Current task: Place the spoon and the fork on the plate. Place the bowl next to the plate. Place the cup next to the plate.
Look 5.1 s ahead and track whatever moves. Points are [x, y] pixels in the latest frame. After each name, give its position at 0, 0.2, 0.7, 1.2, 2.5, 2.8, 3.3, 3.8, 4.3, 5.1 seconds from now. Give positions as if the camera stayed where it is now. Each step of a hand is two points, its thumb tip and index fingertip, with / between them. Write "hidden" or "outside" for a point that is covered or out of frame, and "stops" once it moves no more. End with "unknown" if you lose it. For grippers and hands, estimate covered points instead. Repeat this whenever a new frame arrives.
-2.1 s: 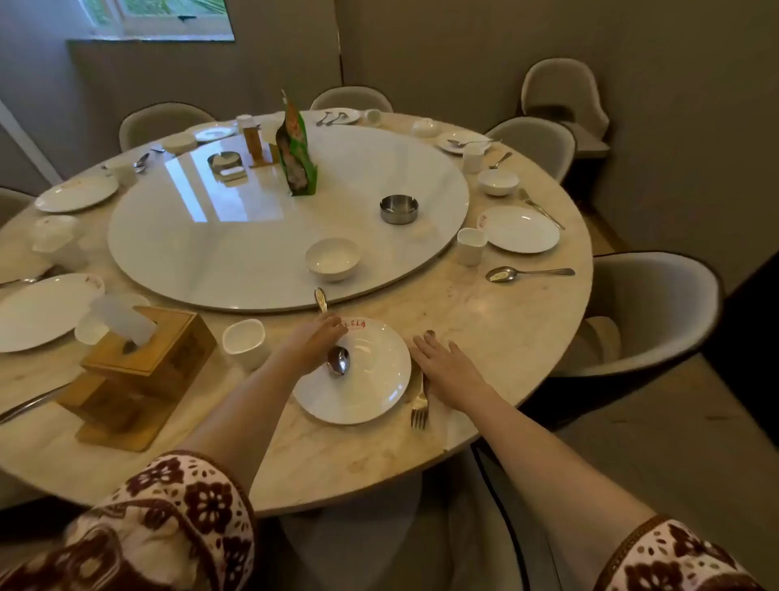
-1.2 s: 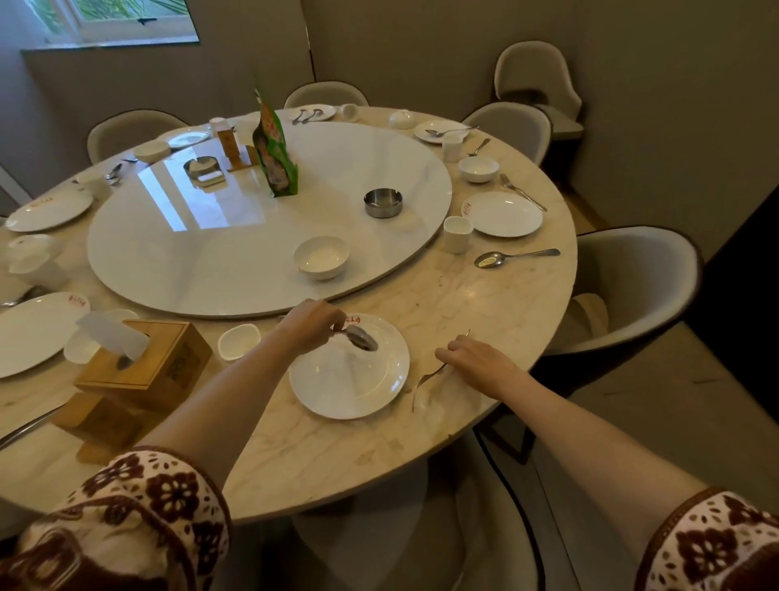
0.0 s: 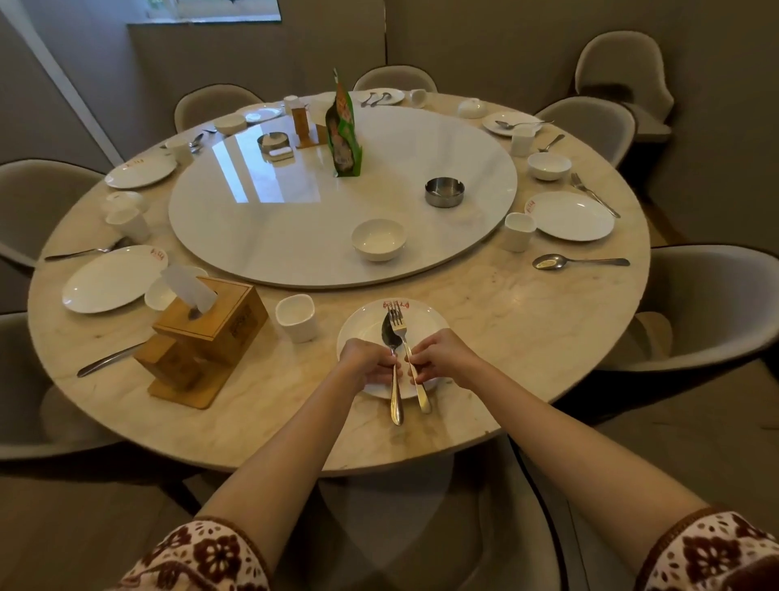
small white bowl: [379, 239] [379, 239] [379, 239] [379, 239] [438, 267] [449, 280] [451, 289] stops
left hand: [392, 365]/[395, 362] [389, 366]/[393, 362] [395, 368]/[397, 368] [370, 263]/[362, 256] [412, 268]/[411, 265] [423, 280]/[423, 275] [425, 286]/[423, 280] [424, 284]/[418, 277] [346, 314]/[345, 272] [316, 332]/[299, 304]
right hand: [414, 365]/[413, 362] [409, 370]/[407, 368] [407, 373]/[403, 368] [417, 254]/[415, 261] [466, 271]/[464, 267] [476, 284]/[472, 279] [476, 293]/[476, 288] [477, 293]/[479, 295] [447, 370]/[476, 334] [428, 392]/[467, 357]

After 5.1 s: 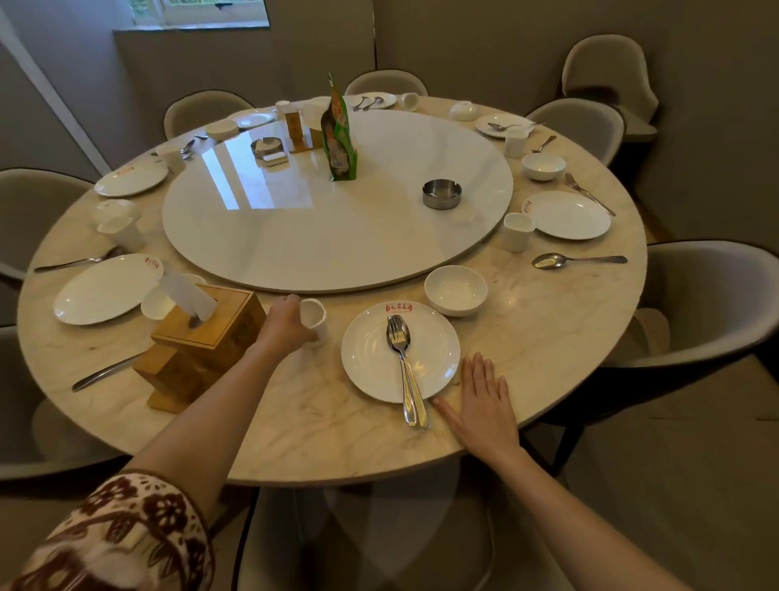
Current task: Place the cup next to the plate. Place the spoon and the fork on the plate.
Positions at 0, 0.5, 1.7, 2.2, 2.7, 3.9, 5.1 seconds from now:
small white cup: [310, 318] [330, 307] [331, 313] stops
metal spoon: [578, 260] [578, 260] [578, 260] [578, 260] [578, 260] [578, 260] [605, 229]
left hand: [319, 337]/[301, 309] [353, 312]/[312, 295] [486, 345]/[464, 297] [641, 333]/[616, 288] [663, 244]/[641, 212] [588, 247]/[568, 245] [603, 226]/[598, 226]
right hand: [436, 394]/[473, 357] [436, 394]/[471, 356] [503, 385]/[528, 349] [673, 340]/[691, 305] [691, 251]/[702, 221] [617, 212]/[599, 198] [606, 200]/[604, 196]

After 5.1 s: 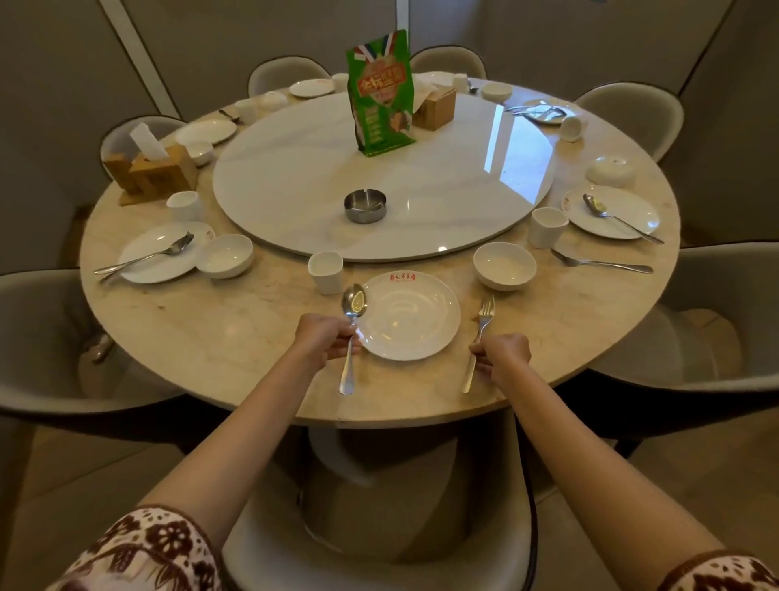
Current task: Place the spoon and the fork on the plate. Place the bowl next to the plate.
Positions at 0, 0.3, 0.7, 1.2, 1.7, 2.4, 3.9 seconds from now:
metal spoon: [351, 340] [386, 330] [401, 332] stops
metal fork: [477, 344] [438, 319] [415, 329] stops
small white bowl: [504, 266] [504, 266] [504, 266] [504, 266] [504, 266] [503, 265] [471, 269]
left hand: [353, 335]/[356, 333] [386, 331]/[391, 327] [390, 333]/[400, 327] [401, 329]/[403, 325] [398, 320]/[402, 317] [479, 266]/[465, 253] [437, 278]/[442, 268]
right hand: [473, 353]/[478, 347] [439, 318]/[439, 316] [419, 331]/[417, 328] [413, 331]/[410, 329] [413, 327]/[415, 327] [517, 280]/[529, 272] [491, 289]/[497, 280]

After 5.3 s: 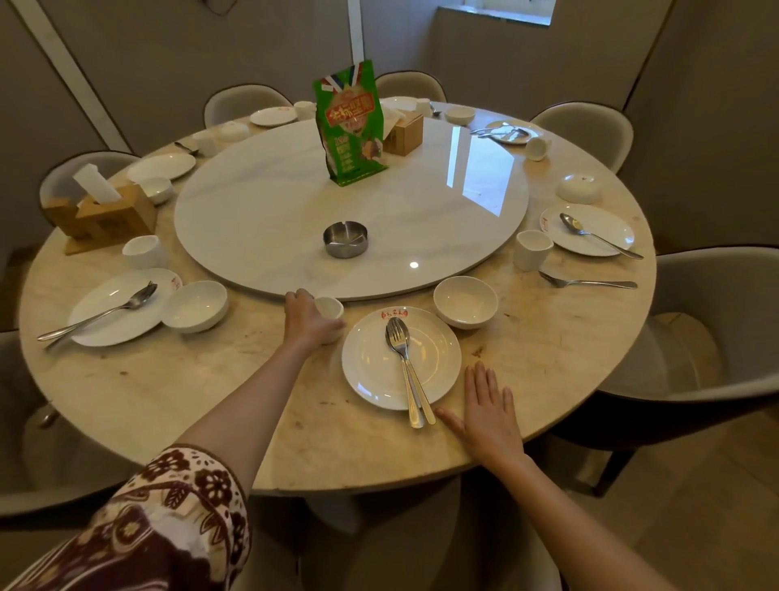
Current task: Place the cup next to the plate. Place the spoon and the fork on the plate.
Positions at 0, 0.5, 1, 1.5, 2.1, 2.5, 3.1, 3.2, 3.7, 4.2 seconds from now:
metal fork: [588, 283] [588, 283] [588, 283] [588, 283] [588, 283] [588, 283] [588, 283] [588, 283] [591, 283] [605, 278]
left hand: [348, 322]/[311, 299] [361, 319]/[320, 296] [367, 343]/[331, 305] [582, 346]/[551, 303] [656, 293]/[629, 260] [639, 236]/[614, 213] [598, 259]/[582, 249] [600, 268]/[582, 261] [591, 279]/[583, 287] [601, 277]/[602, 282]
right hand: [437, 406]/[473, 365] [437, 405]/[472, 364] [439, 406]/[470, 365] [618, 380]/[632, 341] [695, 320]/[703, 287] [671, 237]/[677, 209] [618, 223]/[608, 225] [612, 229]/[604, 231] [609, 231]/[608, 234] [614, 237]/[613, 235]

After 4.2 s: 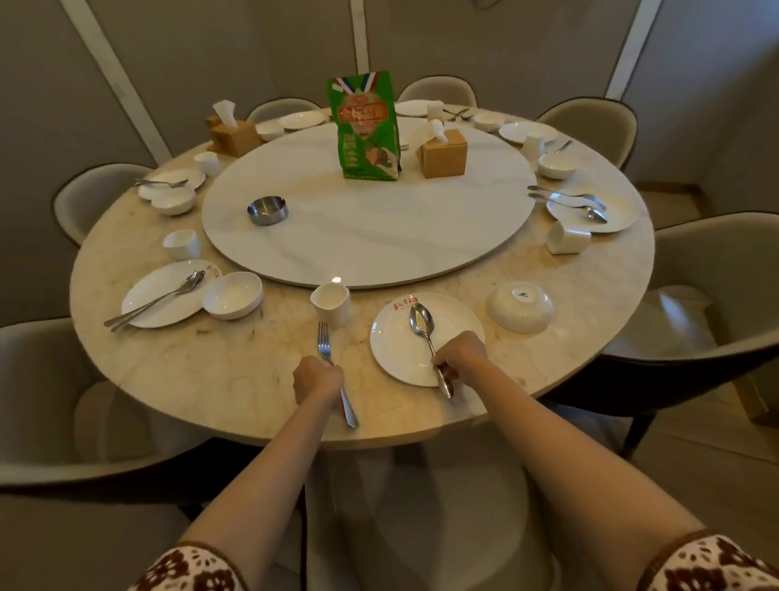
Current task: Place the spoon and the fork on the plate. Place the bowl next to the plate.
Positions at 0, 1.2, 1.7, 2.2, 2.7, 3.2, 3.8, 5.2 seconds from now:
metal fork: [333, 375] [434, 353] stops
small white bowl: [520, 306] [520, 306] [513, 303] [510, 304] [513, 288] [509, 293] [498, 293] [482, 285]
left hand: [338, 374]/[331, 378] [437, 353]/[432, 358] [518, 326]/[498, 294] [529, 324]/[499, 285] [510, 299]/[512, 269] [500, 276]/[500, 273] [481, 287]/[479, 290] [449, 296]/[445, 288]
right hand: [435, 365]/[439, 364] [447, 358]/[445, 361] [517, 319]/[530, 282] [522, 328]/[524, 277] [532, 295]/[521, 282] [536, 262]/[528, 288] [524, 278]/[519, 282] [510, 276]/[504, 279]

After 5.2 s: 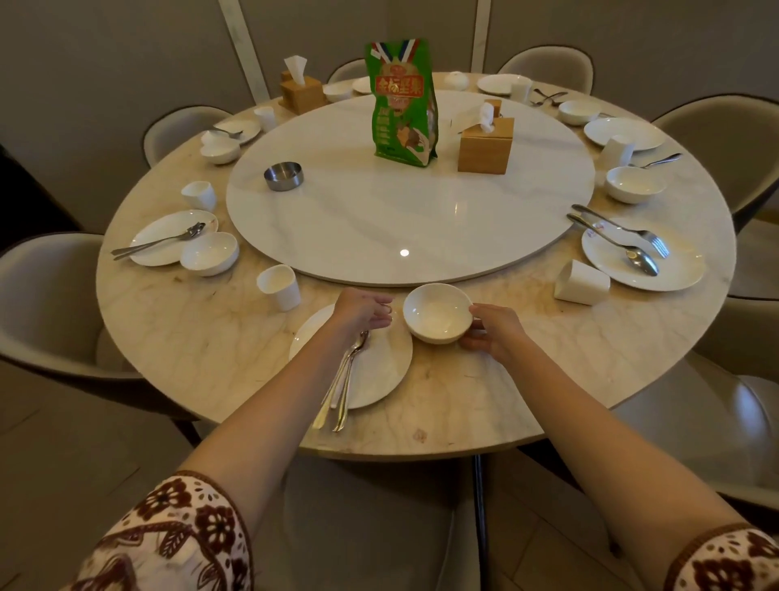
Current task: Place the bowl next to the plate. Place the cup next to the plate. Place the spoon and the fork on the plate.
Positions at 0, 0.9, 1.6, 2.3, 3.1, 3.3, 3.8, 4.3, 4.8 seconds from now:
small white cup: [280, 286] [280, 286] [278, 286] [290, 293] [293, 300] [293, 300] [293, 300] [293, 300] hidden
left hand: [385, 316]/[389, 304] [285, 353]/[292, 341] [285, 299]/[262, 271] [311, 305]/[276, 285] [312, 323]/[272, 292] [344, 340]/[313, 305] [550, 397]/[520, 339] [668, 361]/[650, 310] [682, 269]/[665, 227]
right hand: [470, 313]/[468, 313] [411, 384]/[412, 367] [400, 384]/[434, 364] [400, 385]/[433, 363] [399, 385]/[433, 365] [392, 392]/[432, 363] [589, 409]/[622, 367] [708, 378]/[738, 339] [731, 294]/[753, 258]

